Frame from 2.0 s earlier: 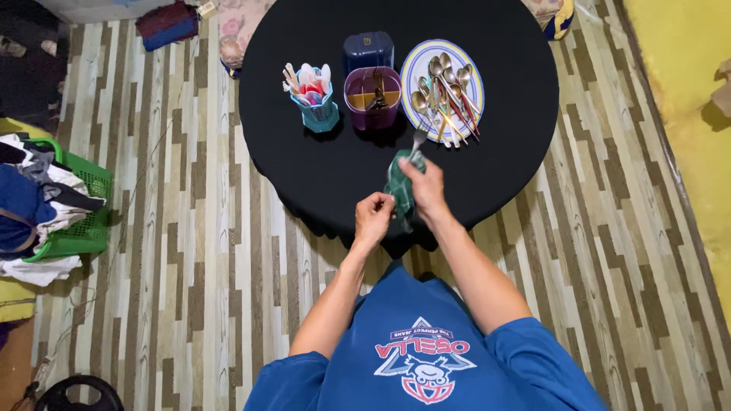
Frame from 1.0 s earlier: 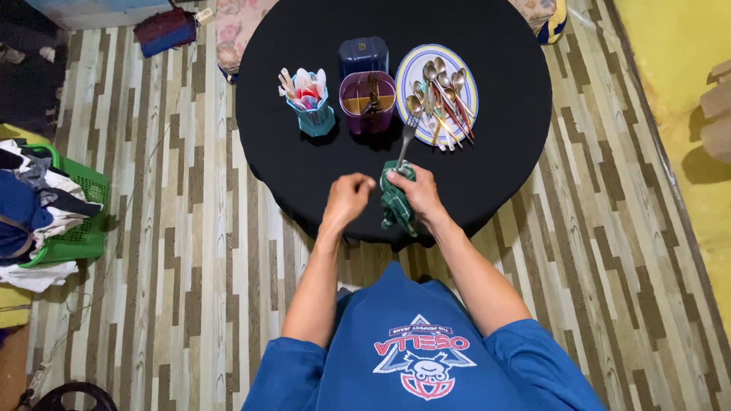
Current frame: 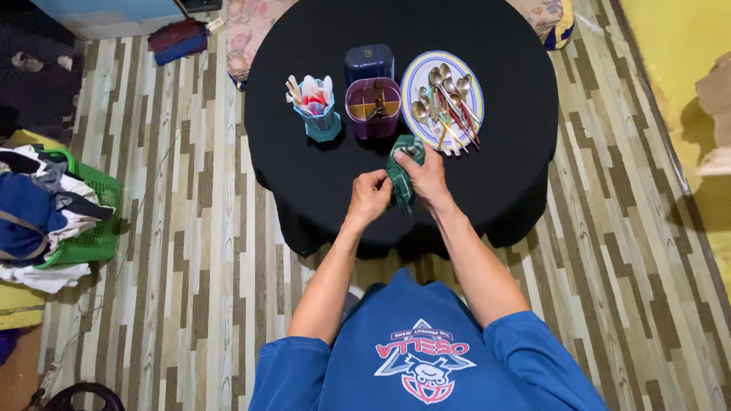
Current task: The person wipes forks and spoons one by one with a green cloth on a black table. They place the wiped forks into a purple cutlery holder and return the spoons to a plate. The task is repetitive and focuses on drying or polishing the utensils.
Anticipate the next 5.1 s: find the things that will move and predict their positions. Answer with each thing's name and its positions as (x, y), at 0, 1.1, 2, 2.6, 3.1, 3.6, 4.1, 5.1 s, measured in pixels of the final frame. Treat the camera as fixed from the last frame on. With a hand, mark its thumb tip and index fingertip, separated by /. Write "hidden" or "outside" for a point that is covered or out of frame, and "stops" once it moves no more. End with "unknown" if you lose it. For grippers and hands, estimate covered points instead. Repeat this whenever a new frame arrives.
green plaid cloth: (403, 169) (412, 175) (420, 170) (399, 190) (410, 181) (405, 178) (396, 191) (417, 202)
silver metal fork: (396, 170) (405, 180) (424, 170) (409, 169) (416, 172) (410, 173) (407, 161) (370, 160)
left hand: (386, 178)/(391, 184) (396, 187)/(401, 189) (394, 199)/(398, 204) (393, 205)/(395, 203) (398, 207)/(397, 203) (400, 203)/(402, 201) (390, 205)/(393, 201) (369, 152)/(373, 159)
right hand: (393, 150)/(402, 147) (403, 152)/(411, 154) (439, 148)/(439, 155) (402, 167)/(403, 173) (413, 157)/(416, 166) (404, 157)/(408, 163) (393, 174)/(398, 178) (415, 174)/(419, 177)

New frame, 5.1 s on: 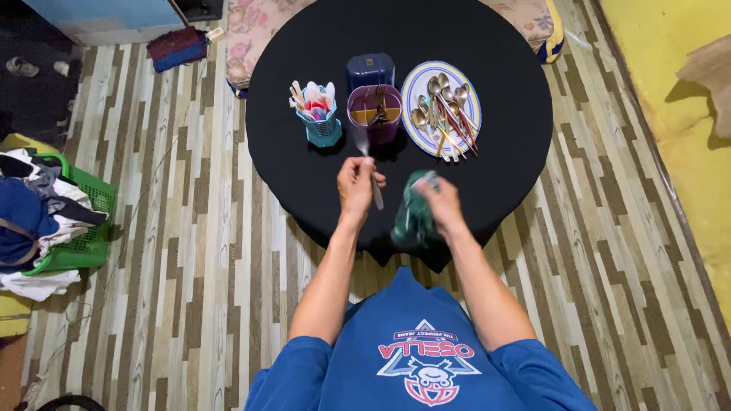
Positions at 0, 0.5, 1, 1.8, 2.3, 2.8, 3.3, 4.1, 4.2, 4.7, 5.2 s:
green plaid cloth: (415, 209) (406, 171) (419, 171) (400, 195) (401, 194) (406, 189) (414, 192) (422, 192) (429, 183) (419, 193) (405, 190)
silver metal fork: (370, 168) (391, 183) (388, 182) (411, 171) (414, 172) (417, 181) (417, 190) (432, 168) (436, 169) (422, 173) (407, 168)
left hand: (369, 160)/(372, 166) (391, 190)/(395, 189) (387, 189)/(389, 190) (389, 209)/(393, 211) (388, 206)/(388, 209) (392, 211)/(396, 218) (392, 222)/(397, 230) (414, 207)/(420, 215) (421, 206)/(427, 214) (414, 210)/(419, 217) (400, 208)/(406, 208)
right hand: (414, 182)/(416, 185) (397, 162)/(405, 161) (427, 148)/(427, 155) (396, 175)/(401, 180) (398, 178)/(405, 183) (408, 168)/(417, 175) (425, 172)/(429, 179) (417, 174)/(423, 179) (427, 162)/(432, 167) (414, 171)/(419, 176) (401, 174)/(403, 178)

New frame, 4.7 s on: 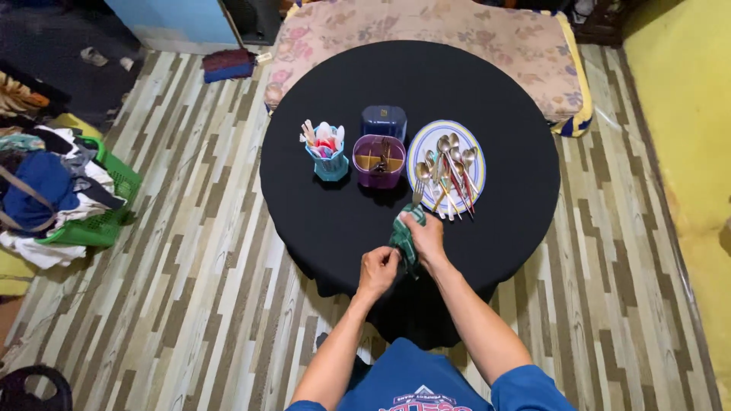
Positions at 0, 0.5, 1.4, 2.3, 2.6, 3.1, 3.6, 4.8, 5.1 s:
green plaid cloth: (404, 235) (390, 231) (373, 231) (393, 246) (418, 236) (409, 206) (426, 197) (406, 230) (412, 226)
silver metal fork: (410, 217) (396, 209) (386, 202) (386, 203) (379, 206) (398, 211) (379, 212) (414, 217) (418, 212)
left hand: (395, 252)/(398, 260) (382, 247)/(388, 248) (359, 235)/(361, 237) (393, 199)/(394, 201) (386, 192)/(391, 192) (390, 217)/(396, 217) (381, 212)/(385, 216) (389, 242)/(389, 250) (400, 244)/(402, 254)
right hand: (403, 213)/(408, 218) (389, 214)/(391, 219) (373, 210)/(378, 216) (385, 233)/(392, 234) (424, 211)/(426, 213) (402, 195)/(408, 197) (431, 178)/(437, 182) (409, 211)/(410, 221) (418, 203)/(420, 211)

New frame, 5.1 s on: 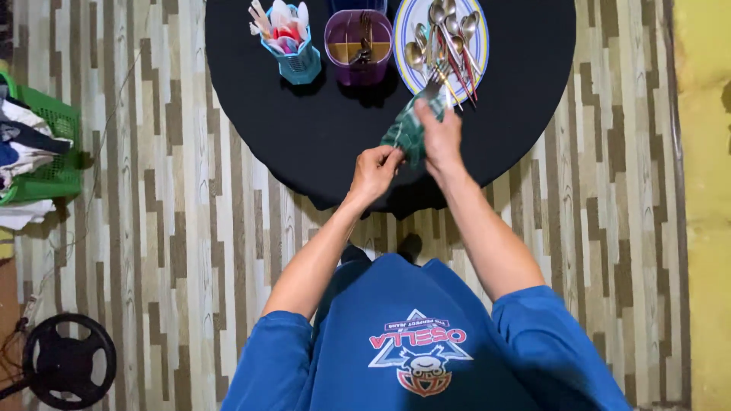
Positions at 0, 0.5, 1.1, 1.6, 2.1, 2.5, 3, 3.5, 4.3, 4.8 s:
green plaid cloth: (410, 129) (401, 162) (407, 142) (378, 125) (377, 145) (379, 142) (373, 152) (379, 153) (398, 136) (404, 117)
silver metal fork: (416, 111) (394, 121) (364, 139) (362, 143) (366, 154) (388, 121) (387, 117) (390, 116) (356, 137) (355, 152)
left hand: (398, 152)/(402, 163) (388, 131)/(389, 124) (364, 136)/(373, 135) (356, 148)/(360, 147) (361, 157)/(364, 158) (364, 163)/(372, 165) (358, 168)/(365, 170) (364, 169)/(370, 177) (362, 131)/(369, 129) (354, 153)/(360, 155)
right hand: (415, 98)/(418, 108) (387, 146)/(393, 144) (433, 105)/(423, 116) (371, 111)/(381, 109) (371, 126)/(376, 132) (376, 124)/(382, 132) (365, 134)/(372, 139) (372, 137)/(379, 141) (423, 113)/(413, 119) (411, 93)/(417, 96)

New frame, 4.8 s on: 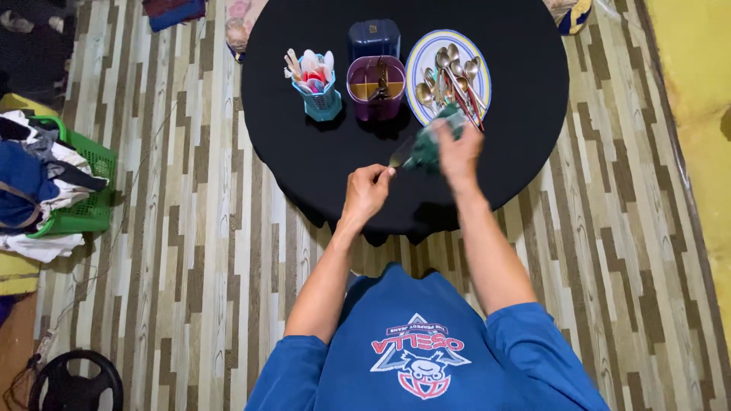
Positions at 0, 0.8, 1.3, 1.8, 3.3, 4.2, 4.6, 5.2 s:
green plaid cloth: (432, 142) (429, 151) (432, 156) (424, 157) (422, 150) (399, 170) (407, 158) (403, 172)
silver metal fork: (389, 171) (388, 167) (426, 163) (427, 159) (393, 150) (396, 169) (412, 151) (417, 137)
left hand: (389, 172)/(394, 174) (388, 169)/(393, 176) (403, 188)/(409, 197) (407, 185)/(415, 195) (395, 155)/(400, 157) (386, 173)/(392, 165) (393, 180)/(396, 175) (387, 175)/(390, 170)
right hand: (437, 121)/(443, 123) (448, 123)/(441, 131) (444, 129)/(446, 137) (437, 125)/(439, 134) (445, 123)/(432, 129) (395, 152)/(398, 157) (411, 137)/(413, 142) (399, 156)/(405, 163)

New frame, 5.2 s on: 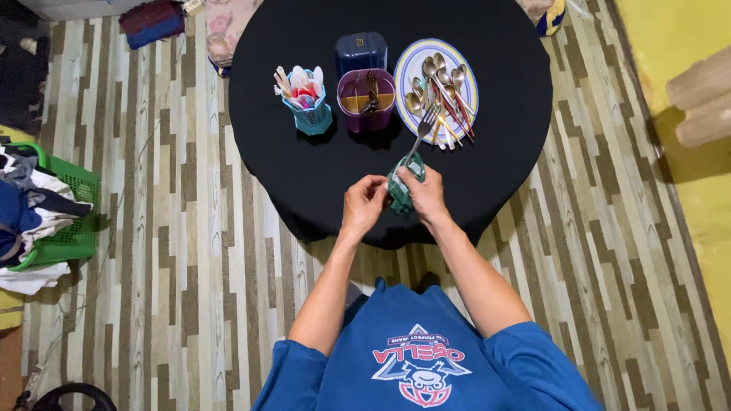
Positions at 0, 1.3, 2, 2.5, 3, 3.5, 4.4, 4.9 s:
green plaid cloth: (403, 184) (426, 191) (414, 180) (417, 179) (417, 189) stops
silver metal fork: (413, 148) (398, 182) (388, 160) (387, 168) (418, 144) (414, 85) (388, 68) (388, 76)
left hand: (386, 187)/(389, 181) (398, 183)/(401, 183) (388, 163)/(391, 164) (386, 172)/(385, 171) (414, 153)/(413, 150) (412, 92)/(414, 86) (382, 70)/(385, 65) (382, 79)/(384, 75)
right hand: (397, 167)/(403, 174) (441, 166)/(438, 172) (426, 159)/(427, 158) (441, 154)/(445, 147) (420, 139)/(419, 135) (412, 86)/(412, 82) (389, 69)/(389, 66) (390, 76)/(390, 72)

